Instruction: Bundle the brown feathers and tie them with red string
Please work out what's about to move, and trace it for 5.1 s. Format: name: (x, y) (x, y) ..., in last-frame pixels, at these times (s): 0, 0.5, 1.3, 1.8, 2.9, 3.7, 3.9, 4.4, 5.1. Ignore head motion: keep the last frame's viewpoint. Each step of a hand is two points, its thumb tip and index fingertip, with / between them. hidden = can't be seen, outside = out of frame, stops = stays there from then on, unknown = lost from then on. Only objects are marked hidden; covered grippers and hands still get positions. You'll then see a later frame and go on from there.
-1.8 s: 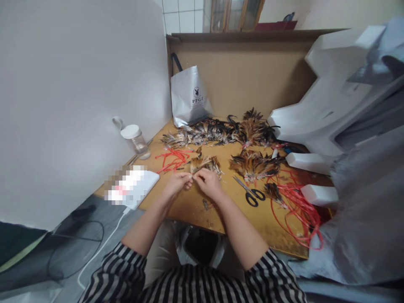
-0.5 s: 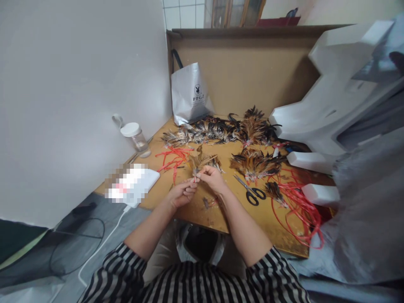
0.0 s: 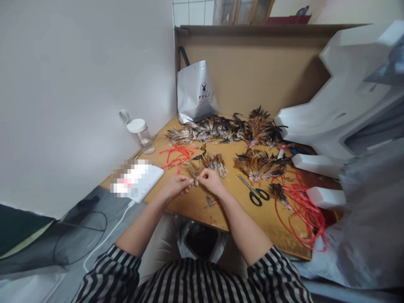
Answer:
small golden-brown feather bunch: (193, 172) (191, 173) (192, 172) (192, 174) (192, 175) (193, 176) (194, 175) (195, 175) (194, 182)
left hand: (194, 180)/(192, 185) (195, 177)/(196, 181) (199, 185)/(199, 182) (199, 185)/(199, 185) (197, 186)/(198, 187) (198, 184)/(196, 183) (198, 187)/(197, 185) (194, 186)/(198, 185) (195, 183)/(196, 184)
right hand: (198, 178)/(200, 180) (198, 180)/(199, 181) (199, 182)/(199, 183) (201, 179)/(200, 179) (200, 183)/(198, 183) (200, 186)/(199, 188) (200, 182)/(197, 182) (200, 183)/(198, 186) (198, 184)/(196, 184)

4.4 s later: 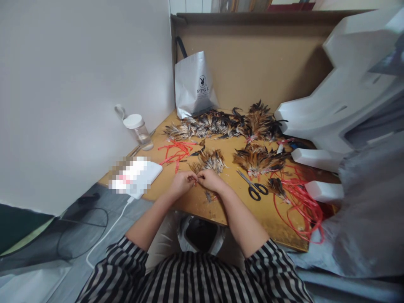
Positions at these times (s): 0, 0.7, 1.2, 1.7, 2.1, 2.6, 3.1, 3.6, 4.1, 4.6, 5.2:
small golden-brown feather bunch: (194, 171) (193, 178) (193, 178) (192, 179) (192, 179) (194, 178) (204, 149) (219, 149) (214, 150) (214, 153) (212, 153)
left hand: (193, 182)/(197, 181) (194, 179)/(195, 180) (192, 179)/(194, 181) (189, 181)/(190, 184) (187, 183)/(190, 185) (195, 182)/(195, 180) (197, 160)/(196, 159) (215, 159)/(214, 158) (212, 160)/(210, 160) stops
right hand: (199, 179)/(198, 182) (197, 180)/(195, 180) (198, 179)/(197, 180) (199, 179)/(198, 180) (199, 180)/(199, 181) (200, 178)/(199, 179) (212, 157)/(212, 159) (217, 155)/(216, 158) (213, 158)/(214, 159) (212, 161)/(215, 163) (212, 160)/(214, 163)

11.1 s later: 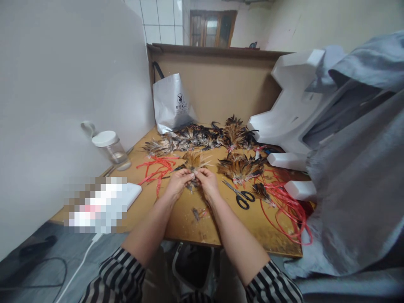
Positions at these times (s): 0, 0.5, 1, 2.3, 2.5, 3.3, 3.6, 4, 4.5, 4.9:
small golden-brown feather bunch: (193, 162) (195, 163) (212, 159) (214, 162) stops
left hand: (194, 175)/(192, 175) (194, 174)/(194, 174) (194, 172)/(194, 170) (188, 169)/(189, 168) (186, 167)/(188, 167) (186, 169)/(188, 169) (187, 169)/(188, 170) (187, 169)/(187, 170) (194, 174)/(196, 176) (199, 179)/(199, 178)
right hand: (195, 171)/(197, 173) (196, 172)/(197, 174) (209, 165)/(211, 168) (209, 172)/(207, 173) (205, 176)/(204, 178) (192, 185)/(194, 187) (192, 190)/(192, 192) (193, 184)/(194, 186) (199, 174)/(200, 177) (199, 173)/(200, 175)

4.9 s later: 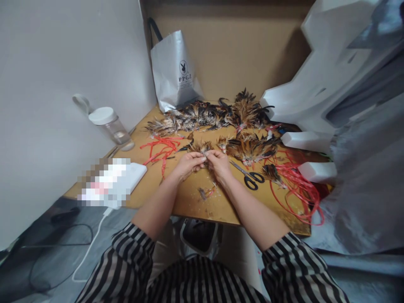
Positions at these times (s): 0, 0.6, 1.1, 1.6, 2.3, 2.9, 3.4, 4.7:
brown feather bunch with gray down: (203, 149) (203, 150) (202, 151) (202, 151) (202, 151) (190, 142) (195, 148) (202, 151)
left hand: (205, 159)/(206, 158) (204, 161)/(204, 163) (205, 165)/(207, 166) (204, 163)/(206, 165) (204, 161)/(205, 163) (192, 150)/(191, 148) (198, 155)/(197, 153) (202, 159)/(201, 160)
right hand: (206, 153)/(207, 155) (207, 153)/(205, 157) (205, 160)/(206, 162) (206, 158)/(209, 160) (205, 157)/(206, 159) (201, 162)/(201, 162) (206, 154)/(208, 158) (204, 155)/(205, 157)

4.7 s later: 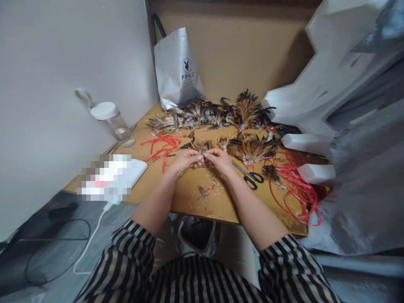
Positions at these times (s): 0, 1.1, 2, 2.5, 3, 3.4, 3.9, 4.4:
left hand: (203, 157)/(202, 159) (198, 152)/(198, 152) (203, 155)/(201, 156) (203, 157)/(202, 159) (204, 159)/(203, 161) stops

